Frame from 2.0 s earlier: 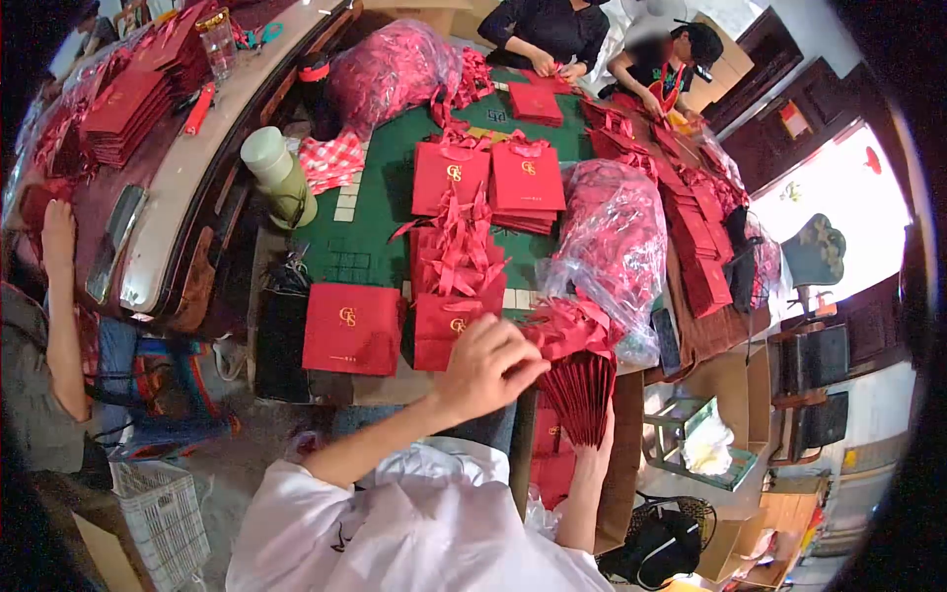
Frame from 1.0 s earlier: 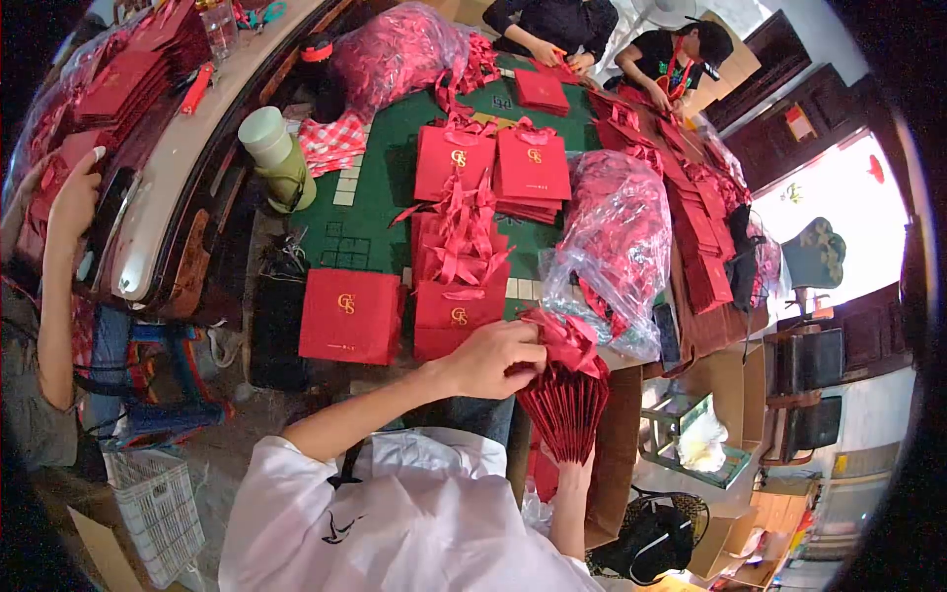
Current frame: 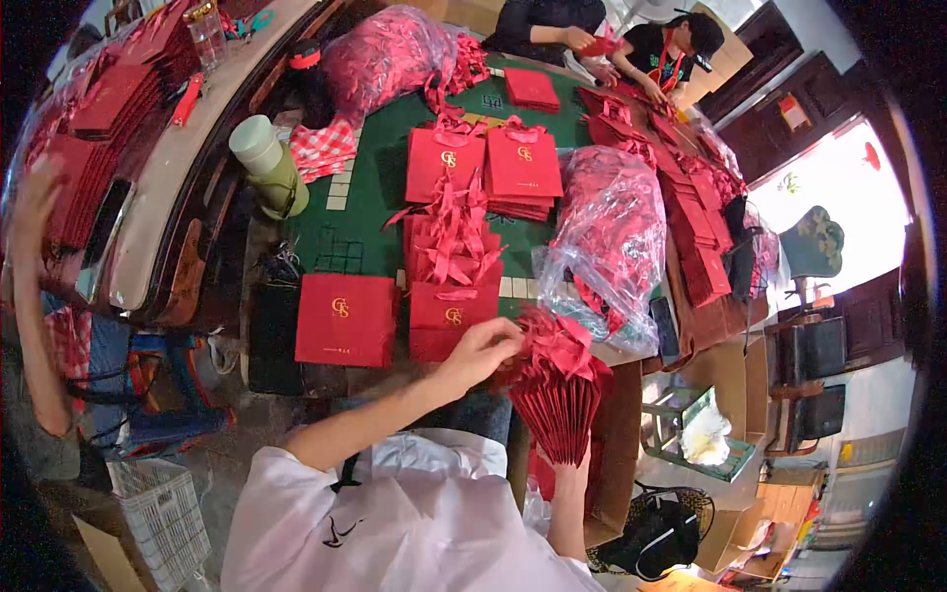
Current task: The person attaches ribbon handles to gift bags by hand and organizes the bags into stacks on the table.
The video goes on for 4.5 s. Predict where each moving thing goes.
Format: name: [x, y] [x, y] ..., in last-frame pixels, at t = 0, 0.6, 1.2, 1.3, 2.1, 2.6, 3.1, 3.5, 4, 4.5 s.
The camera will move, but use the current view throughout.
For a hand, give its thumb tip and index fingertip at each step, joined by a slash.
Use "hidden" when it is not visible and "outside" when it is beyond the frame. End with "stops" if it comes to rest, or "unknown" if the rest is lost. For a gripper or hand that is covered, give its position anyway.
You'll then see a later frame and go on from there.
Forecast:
thick bundle of red gift bags with ribbon handles: [558, 392] [561, 387] [562, 387] [561, 386] [558, 392] [564, 388] [581, 396] [561, 394] [546, 378] [499, 366]
left hand: [521, 352]/[520, 343] [549, 412]/[544, 380] [530, 396]/[529, 359] [527, 387]/[523, 356] [524, 379]/[524, 362] [490, 334]/[485, 316] [539, 364]/[536, 347] [508, 303]/[509, 297] [520, 393]/[518, 371] [426, 358]/[471, 359]
right hand: [580, 412]/[567, 394] [588, 403]/[566, 385] [583, 400]/[562, 382] [582, 399]/[563, 383] [586, 413]/[570, 399] [600, 412]/[586, 390] [554, 428]/[566, 395] [585, 413]/[584, 394] [537, 419]/[560, 395] [515, 416]/[519, 407]

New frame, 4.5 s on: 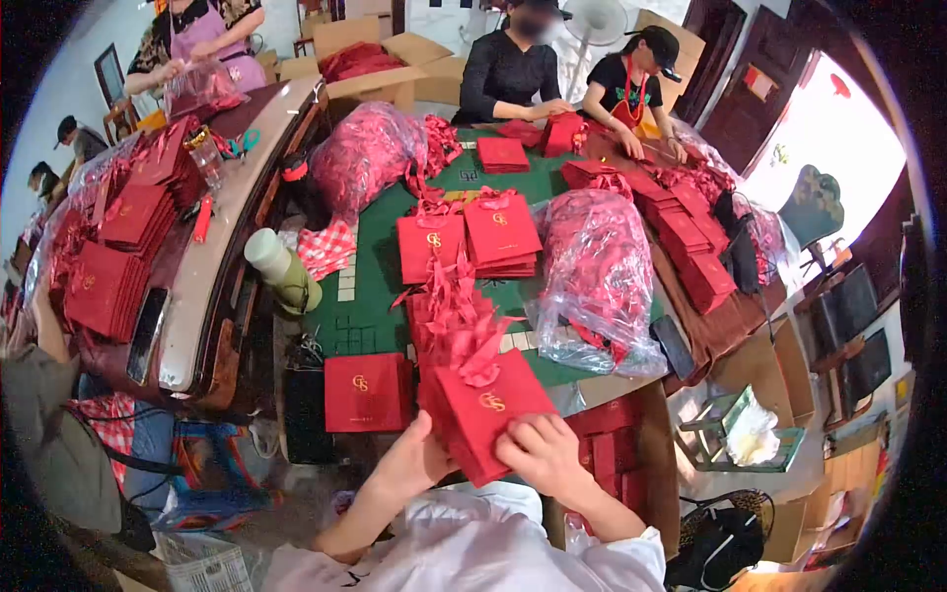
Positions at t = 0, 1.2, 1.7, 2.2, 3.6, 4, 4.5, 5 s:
thick bundle of red gift bags with ribbon handles: [488, 408] [393, 397] [390, 398] [408, 385] [499, 413] [507, 430] [515, 432] [522, 432]
small batch of red gift bags with ribbon handles: hidden [462, 376] [462, 374] [545, 336] [508, 420] [521, 447] [527, 442] hidden
left hand: [423, 409]/[467, 407] [354, 416]/[363, 387] [354, 415]/[363, 387] [374, 403]/[384, 381] [466, 414]/[466, 392] [476, 433]/[480, 416] [483, 432]/[480, 405] [487, 433]/[482, 402]
right hand: [511, 449]/[510, 440] [488, 365]/[500, 351] [490, 363]/[502, 351] [583, 352]/[593, 349] [548, 394]/[565, 375] [543, 364]/[551, 344] [561, 429]/[571, 410] [555, 408]/[563, 381]

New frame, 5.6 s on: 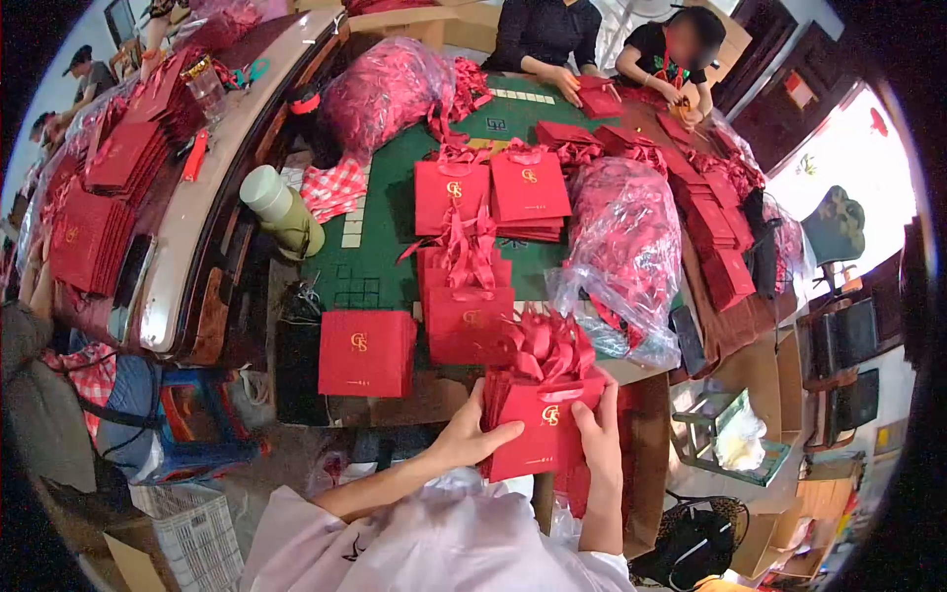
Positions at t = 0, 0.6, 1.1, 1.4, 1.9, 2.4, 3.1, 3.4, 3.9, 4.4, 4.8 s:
thick bundle of red gift bags with ribbon handles: [542, 419] [541, 415] [518, 413] [510, 417] [485, 384] [392, 287] [365, 211] [374, 209] stops
left hand: [524, 425]/[505, 376] [515, 432]/[505, 373] [511, 408]/[488, 369] [500, 405]/[477, 367] [478, 360]/[457, 325] [372, 259]/[355, 240] [351, 183]/[332, 165] [366, 178]/[353, 169] [367, 215]/[326, 202] [364, 221]/[332, 210] [372, 228]/[329, 201]
right hand: [576, 403]/[591, 370] [563, 409]/[574, 384] [531, 410]/[562, 381] [527, 408]/[550, 379] [510, 406]/[536, 351] [418, 310]/[452, 274] [382, 230]/[382, 235] [385, 227]/[383, 233] [390, 225]/[399, 234] [385, 251]/[390, 241] [484, 346]/[525, 311]

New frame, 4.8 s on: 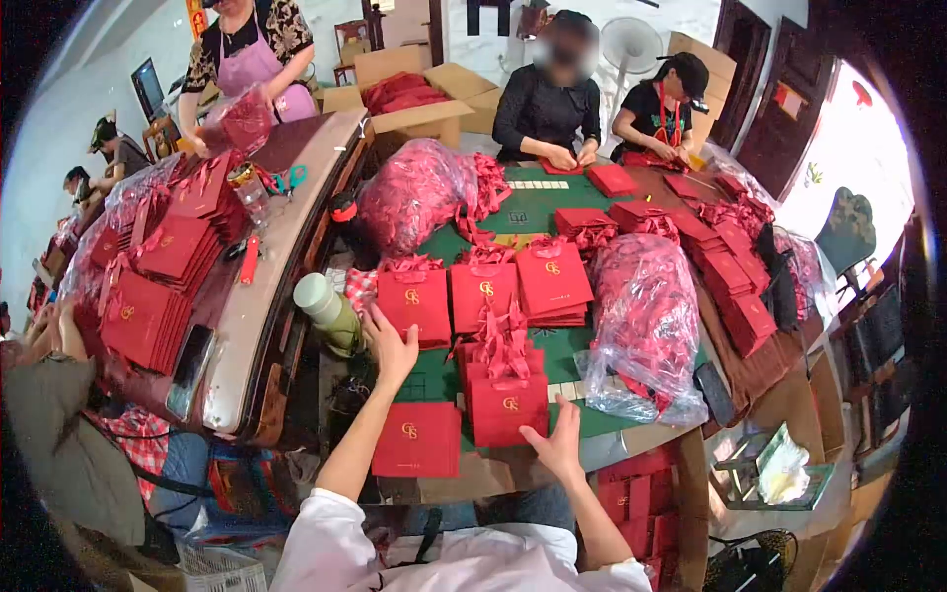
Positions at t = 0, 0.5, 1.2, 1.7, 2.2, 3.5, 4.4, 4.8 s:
single flat red gift bag: [414, 440] [414, 440] [414, 440] [412, 440] [415, 442] [520, 461] [512, 463] [512, 463]
red ribbon handle: hidden hidden hidden hidden hidden hidden [639, 389] [598, 404]
left hand: [416, 329]/[375, 305] [493, 382]/[478, 357] [492, 379]/[458, 343] [496, 384]/[461, 342] [436, 458]/[424, 432] [514, 497]/[517, 472] stops
right hand: [522, 427]/[557, 393] [512, 402]/[545, 369] [524, 400]/[563, 373] [455, 464]/[463, 453] [444, 457]/[458, 449] [564, 457]/[571, 450] [630, 388]/[634, 381] [574, 441]/[576, 440]

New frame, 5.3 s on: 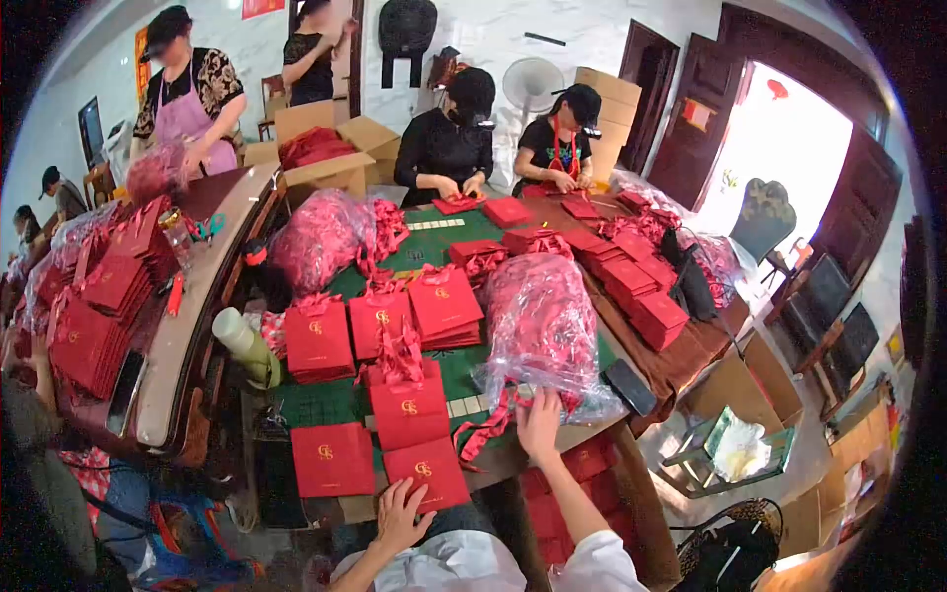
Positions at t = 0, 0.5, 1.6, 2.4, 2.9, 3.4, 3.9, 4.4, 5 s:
single flat red gift bag: [426, 477] [426, 477] [426, 477] [426, 477] [426, 477] [426, 477] [424, 483] [423, 492] [417, 495]
red ribbon handle: [482, 434] [482, 434] [482, 434] [481, 443] [462, 466] [456, 499] [445, 482] stops
bunch of red ribbons: [545, 382] [547, 384] [528, 409] stops
left hand: [434, 514]/[425, 488] [435, 514]/[425, 489] [429, 513]/[424, 488] [431, 513]/[419, 485] [431, 497]/[437, 488] [428, 496]/[429, 496] [430, 475]/[414, 448] [426, 481]/[419, 462] [420, 483]/[421, 466]
right hand: [520, 408]/[536, 390] [539, 376]/[549, 353] [507, 430]/[517, 410] [476, 471]/[478, 466] [436, 496]/[440, 486] [450, 501]/[451, 493] [438, 479]/[438, 473] stops

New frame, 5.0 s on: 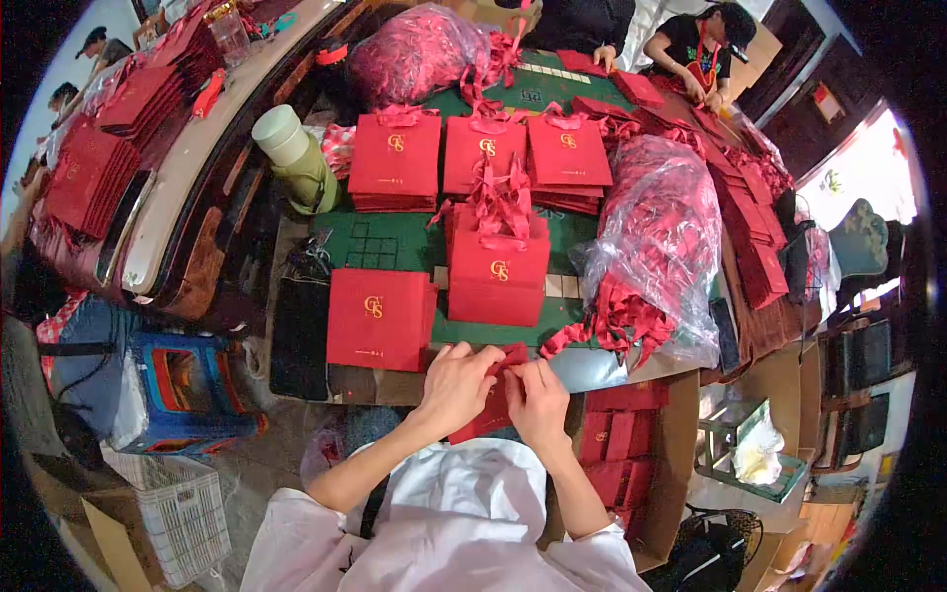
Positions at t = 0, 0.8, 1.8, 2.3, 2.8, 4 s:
single flat red gift bag: [482, 394] [482, 410] [460, 399] [473, 410] [477, 381] [483, 373]
red ribbon handle: [503, 370] [500, 383] [511, 401] [517, 424] [521, 395] [496, 398]
left hand: [491, 378]/[499, 355] [492, 393]/[492, 371] [493, 401]/[500, 392] [494, 398]/[483, 388] [499, 354]/[488, 344] [462, 407]/[460, 398]
right hand: [509, 375]/[517, 375] [503, 386]/[513, 381] [508, 384]/[508, 384] [522, 351]/[525, 348] [517, 404]/[522, 402] [521, 371]/[537, 360]

